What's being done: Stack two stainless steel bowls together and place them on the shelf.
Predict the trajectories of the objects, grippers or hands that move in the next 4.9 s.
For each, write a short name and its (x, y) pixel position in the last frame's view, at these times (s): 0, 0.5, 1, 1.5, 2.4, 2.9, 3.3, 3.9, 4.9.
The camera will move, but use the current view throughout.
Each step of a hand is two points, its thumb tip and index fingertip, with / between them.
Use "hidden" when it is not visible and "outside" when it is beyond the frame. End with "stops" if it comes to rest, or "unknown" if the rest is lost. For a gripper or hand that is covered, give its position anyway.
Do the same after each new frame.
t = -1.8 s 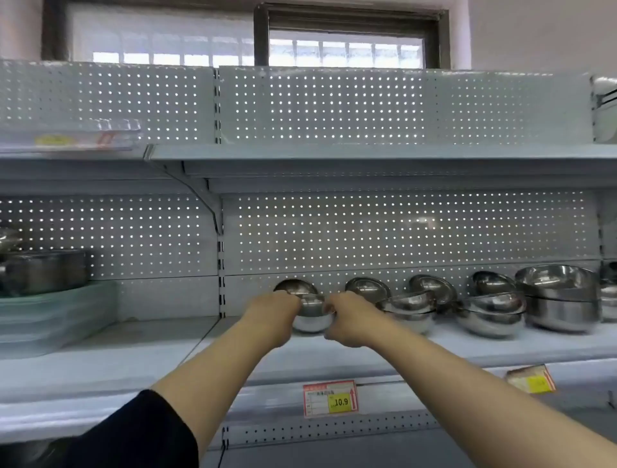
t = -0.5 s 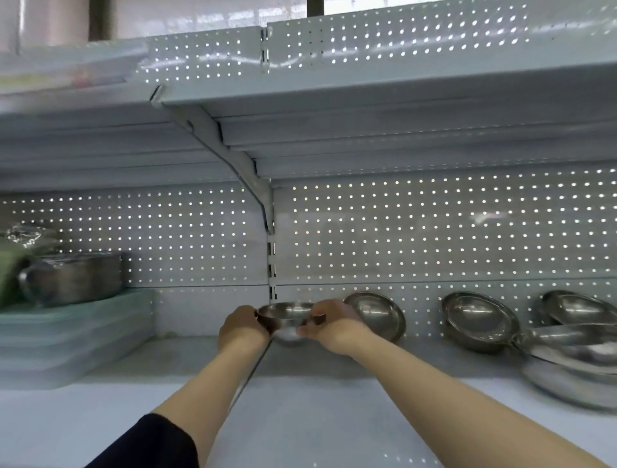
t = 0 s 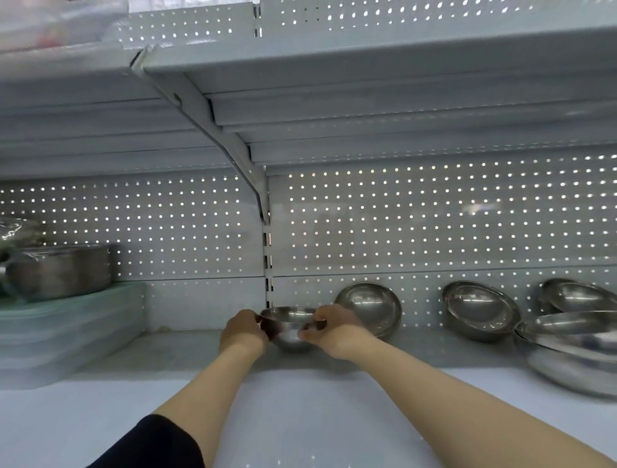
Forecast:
small stainless steel bowl: (369, 310) (369, 310) (370, 311) (372, 313) (280, 380) (274, 381) stops
left hand: (261, 330)/(257, 320) (309, 314)/(304, 289) (353, 335)/(349, 329) (350, 322)/(355, 321) (234, 393)/(250, 377) (238, 400)/(234, 344) (491, 345)/(507, 329) (534, 384)/(531, 358) (538, 388)/(532, 359)
right hand: (299, 331)/(314, 337) (386, 289)/(382, 266) (410, 328)/(388, 305) (391, 328)/(396, 326) (287, 371)/(307, 374) (358, 364)/(358, 325) outside outside outside

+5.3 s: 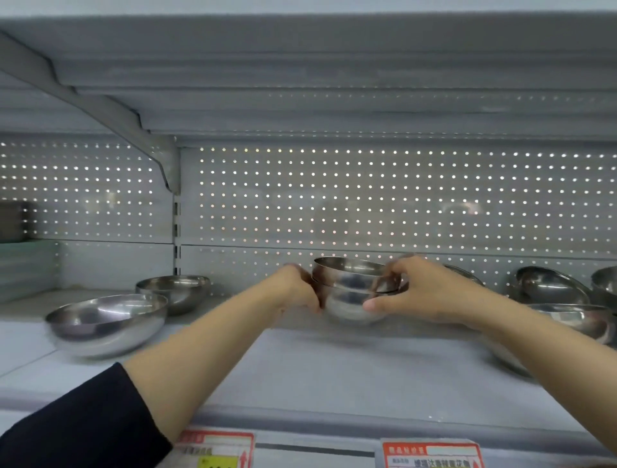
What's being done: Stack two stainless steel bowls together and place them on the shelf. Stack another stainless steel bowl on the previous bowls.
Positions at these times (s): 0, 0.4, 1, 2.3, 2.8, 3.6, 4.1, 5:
pair of nested steel bowls: (353, 289) (264, 275) (263, 289) stops
small stainless steel bowl: (356, 282) (356, 282) (356, 282) (353, 287) (351, 292) (219, 317) (232, 328) (232, 328)
left hand: (314, 311)/(321, 297) (237, 288)/(233, 280) (229, 301)/(233, 297) (318, 291)/(317, 284) (322, 291)/(325, 292) (193, 342)/(195, 339) (202, 343)/(213, 291) (468, 351)/(496, 343)
right hand: (362, 307)/(381, 297) (269, 285)/(284, 272) (262, 295)/(277, 282) (392, 285)/(373, 272) (377, 308)/(377, 299) (269, 307)/(256, 310) (279, 313)/(274, 287) (582, 330)/(608, 342)

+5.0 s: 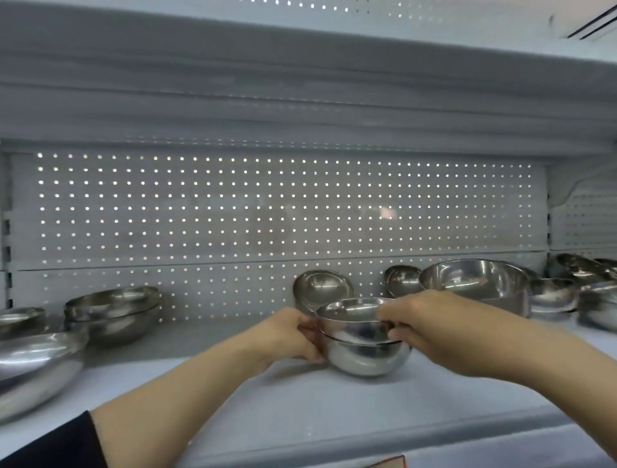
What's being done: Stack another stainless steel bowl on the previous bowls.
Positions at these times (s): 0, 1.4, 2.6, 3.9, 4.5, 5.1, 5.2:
pair of nested steel bowls: (363, 336) (366, 335) (219, 279) (224, 306) stops
small stainless steel bowl: (323, 290) (323, 290) (323, 290) (323, 290) (323, 296) (242, 278) (215, 301)
left hand: (310, 359)/(332, 348) (331, 371)/(341, 344) (189, 296)/(197, 296) (209, 278)/(222, 243) (298, 312)/(306, 309) (226, 297)/(219, 300) (190, 312)/(174, 326)
right hand: (385, 328)/(401, 338) (376, 335)/(400, 342) (231, 291)/(236, 271) (270, 257)/(276, 237) (358, 304)/(343, 298) (272, 285)/(281, 279) (245, 306)/(254, 299)

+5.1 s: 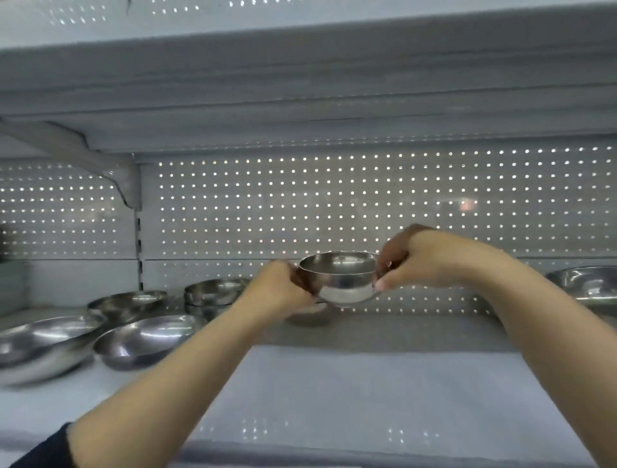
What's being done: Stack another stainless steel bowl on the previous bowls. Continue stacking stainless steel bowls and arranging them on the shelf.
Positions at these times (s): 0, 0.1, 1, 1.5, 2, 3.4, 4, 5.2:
small stainless steel bowl: (338, 277) (316, 299) (290, 347) stops
pair of deep straight-sided steel bowls: (588, 291) (588, 291) (588, 291) (588, 291) outside outside outside (555, 279)
left hand: (321, 295)/(314, 296) (291, 307)/(277, 318) (288, 358)/(297, 350) (564, 347)/(560, 330) (552, 381)/(557, 354) (556, 380)/(554, 352) (557, 380)/(555, 353) (516, 319)/(500, 293)
right hand: (371, 286)/(381, 281) (347, 306)/(355, 300) (369, 345)/(366, 313) outside outside outside outside (589, 311)/(566, 239)

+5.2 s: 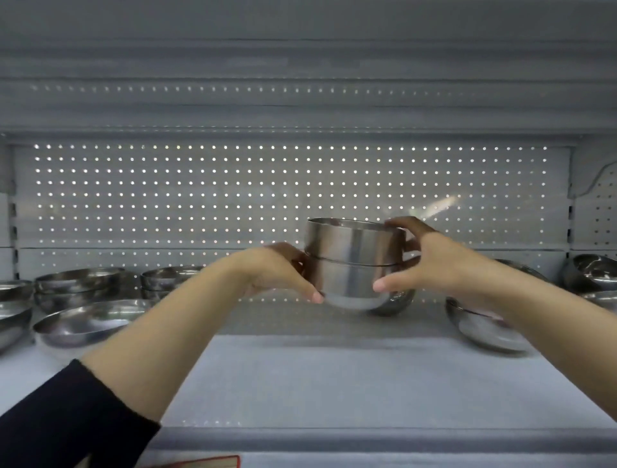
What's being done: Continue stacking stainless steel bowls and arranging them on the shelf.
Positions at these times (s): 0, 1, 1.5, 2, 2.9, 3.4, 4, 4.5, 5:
pair of deep straight-sided steel bowls: (354, 262) (273, 283) stops
small stainless steel bowl: (395, 303) (395, 303) (395, 303) (391, 282) (321, 276) (228, 335) (235, 340) stops
pair of nested steel bowls: (487, 323) (487, 323) (487, 323) (487, 323) (487, 323) (487, 323) (487, 323) (487, 323) (500, 312)
left hand: (322, 301)/(322, 278) (248, 322)/(243, 310) (348, 266)/(334, 256) (349, 295)/(353, 288) (301, 304)/(310, 288) (199, 375)/(215, 344) (193, 371)/(212, 335) (396, 316)/(400, 267) (462, 327)/(451, 314)
right hand: (370, 292)/(375, 227) (290, 296)/(304, 251) (386, 204)/(392, 181) (395, 309)/(389, 292) (354, 286)/(333, 282) (262, 333)/(237, 333) (271, 330)/(250, 321) (537, 283)/(511, 254) (529, 319)/(545, 329)

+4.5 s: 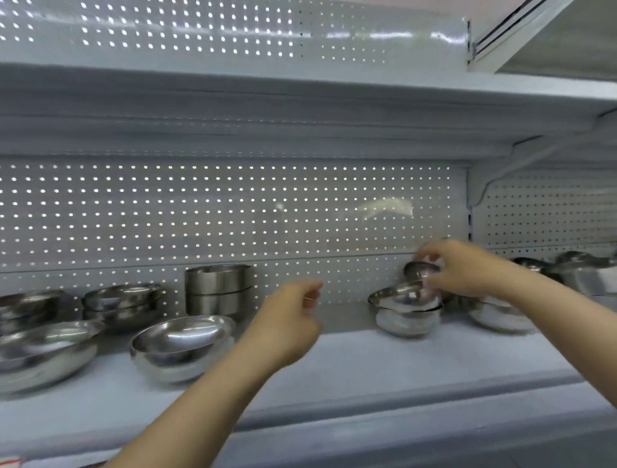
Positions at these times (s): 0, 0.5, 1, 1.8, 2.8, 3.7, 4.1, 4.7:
pair of nested steel bowls: (406, 309) (400, 307) (401, 309) (307, 276) (317, 295) stops
pair of nested steel bowls: (501, 314) (501, 314) (501, 314) (501, 314) (501, 314) (515, 304) stops
left hand: (314, 316)/(320, 275) (378, 320)/(372, 310) (384, 332)/(378, 313) (294, 282)/(291, 285) (332, 253)/(336, 238) (479, 318)/(468, 305) (481, 328)/(465, 310) (484, 329)/(465, 307)
right hand: (423, 282)/(408, 259) (422, 310)/(431, 316) (425, 304)/(426, 300) (323, 286)/(324, 272) (388, 242)/(386, 223) (518, 298)/(511, 296) (521, 298)/(527, 304) (519, 297)/(519, 301)

